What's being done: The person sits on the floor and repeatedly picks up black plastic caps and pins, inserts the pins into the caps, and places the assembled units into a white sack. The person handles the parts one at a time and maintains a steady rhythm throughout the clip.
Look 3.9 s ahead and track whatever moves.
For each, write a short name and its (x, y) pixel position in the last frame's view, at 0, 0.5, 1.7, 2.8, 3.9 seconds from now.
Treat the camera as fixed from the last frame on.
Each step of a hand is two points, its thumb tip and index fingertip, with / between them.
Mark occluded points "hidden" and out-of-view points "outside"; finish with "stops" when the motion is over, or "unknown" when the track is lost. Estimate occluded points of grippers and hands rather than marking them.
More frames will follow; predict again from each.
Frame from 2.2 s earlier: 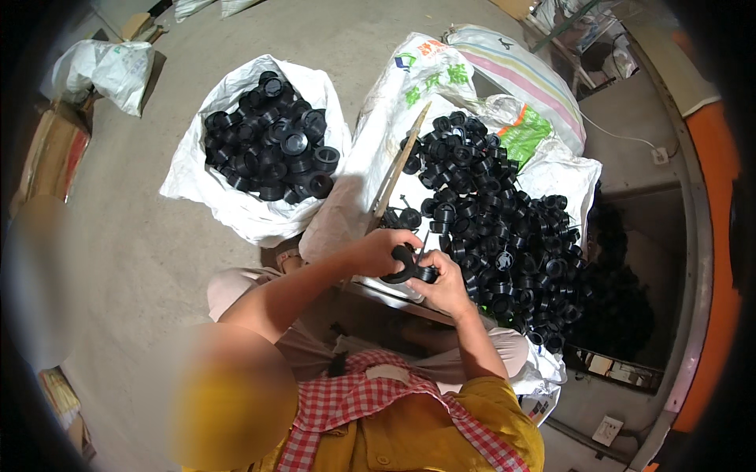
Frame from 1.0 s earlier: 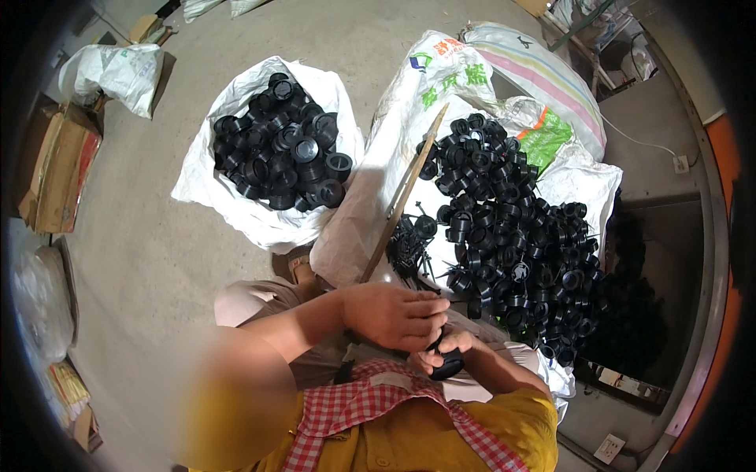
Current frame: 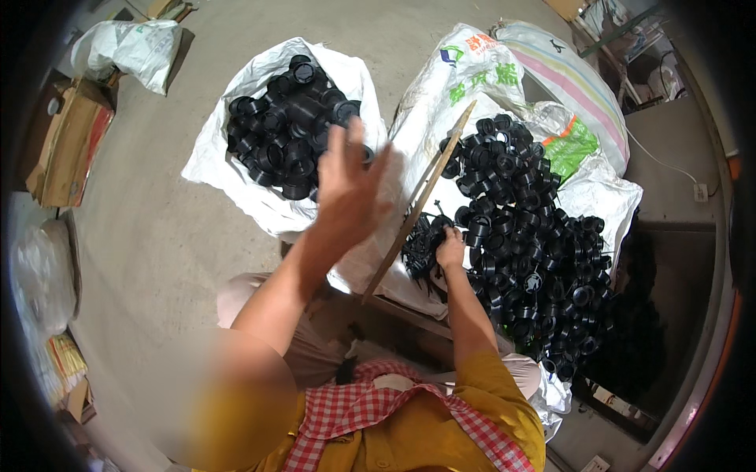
black plastic cap pair: (439, 229) (448, 234) (440, 267) hidden hidden
black plastic cap pair: hidden hidden hidden (459, 227) (430, 273)
left hand: (383, 203)/(389, 148) (443, 260)/(432, 225) (447, 277)/(450, 245) (423, 251)/(422, 216) (432, 276)/(446, 265)
right hand: (440, 243)/(446, 229) (437, 258)/(444, 256) (463, 244)/(452, 227) (470, 238)/(471, 241) (464, 255)/(452, 237)

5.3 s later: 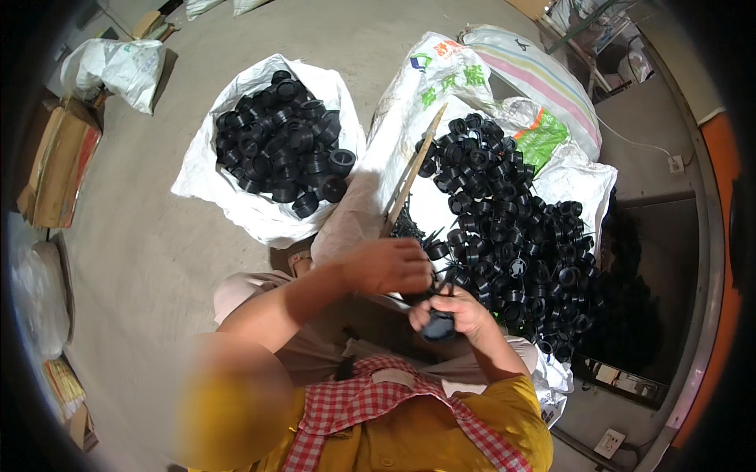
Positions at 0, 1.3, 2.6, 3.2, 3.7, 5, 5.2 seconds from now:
black plastic cap pair: (436, 249) (436, 252) (424, 262) hidden hidden hidden hidden
black plastic cap pair: hidden hidden hidden (468, 245) (439, 250) (433, 267) (422, 278)
left hand: (412, 274)/(431, 268) (373, 214)/(384, 166) (429, 253)/(436, 233) (339, 157)/(322, 111) (448, 267)/(441, 229) (434, 247)/(442, 248) (421, 278)/(423, 258)
right hand: (434, 302)/(431, 310) (435, 244)/(446, 254) (457, 239)/(440, 243) (452, 253)/(476, 238) (446, 256)/(451, 235) (474, 263)/(448, 262) (432, 249)/(427, 236)

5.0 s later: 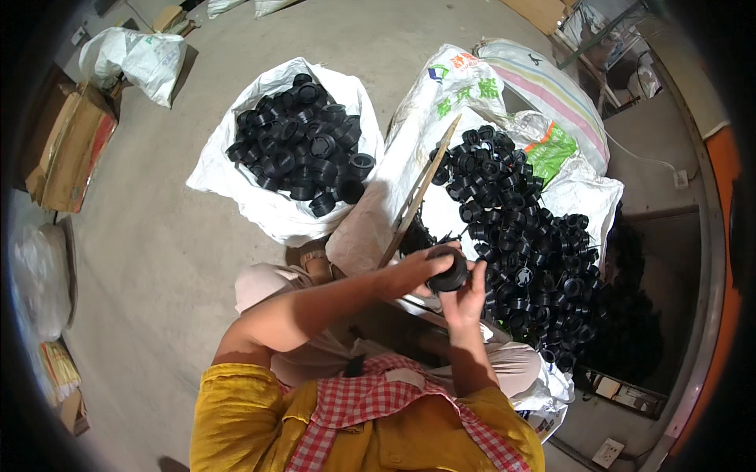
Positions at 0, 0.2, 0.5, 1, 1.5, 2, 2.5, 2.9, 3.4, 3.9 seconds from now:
white sack of black caps: (292, 150) (292, 150) (292, 150) (292, 150) (292, 150) (292, 150) (292, 150) (292, 150) (292, 148) (293, 135)
black plastic cap pair: (446, 269) (435, 279) (383, 185) hidden hidden hidden hidden hidden hidden hidden
black plastic cap pair: hidden hidden (455, 256) (456, 259) (439, 267) (455, 267) (437, 266) (339, 119) hidden hidden
left hand: (449, 249)/(456, 250) (434, 278)/(437, 261) (385, 202)/(385, 180) (408, 215)/(407, 175) (435, 270)/(433, 260) (452, 248)/(464, 226) (440, 275)/(448, 240) (342, 131)/(333, 97) (221, 154)/(206, 158) (205, 136)/(208, 135)
right hand: (485, 267)/(461, 265) (445, 253)/(441, 240) (424, 265)/(438, 249) (459, 271)/(464, 264) (448, 272)/(448, 260) (487, 245)/(470, 252) (444, 241)/(439, 229) (425, 229)/(453, 209) (370, 150)/(388, 125) (390, 125)/(391, 116)

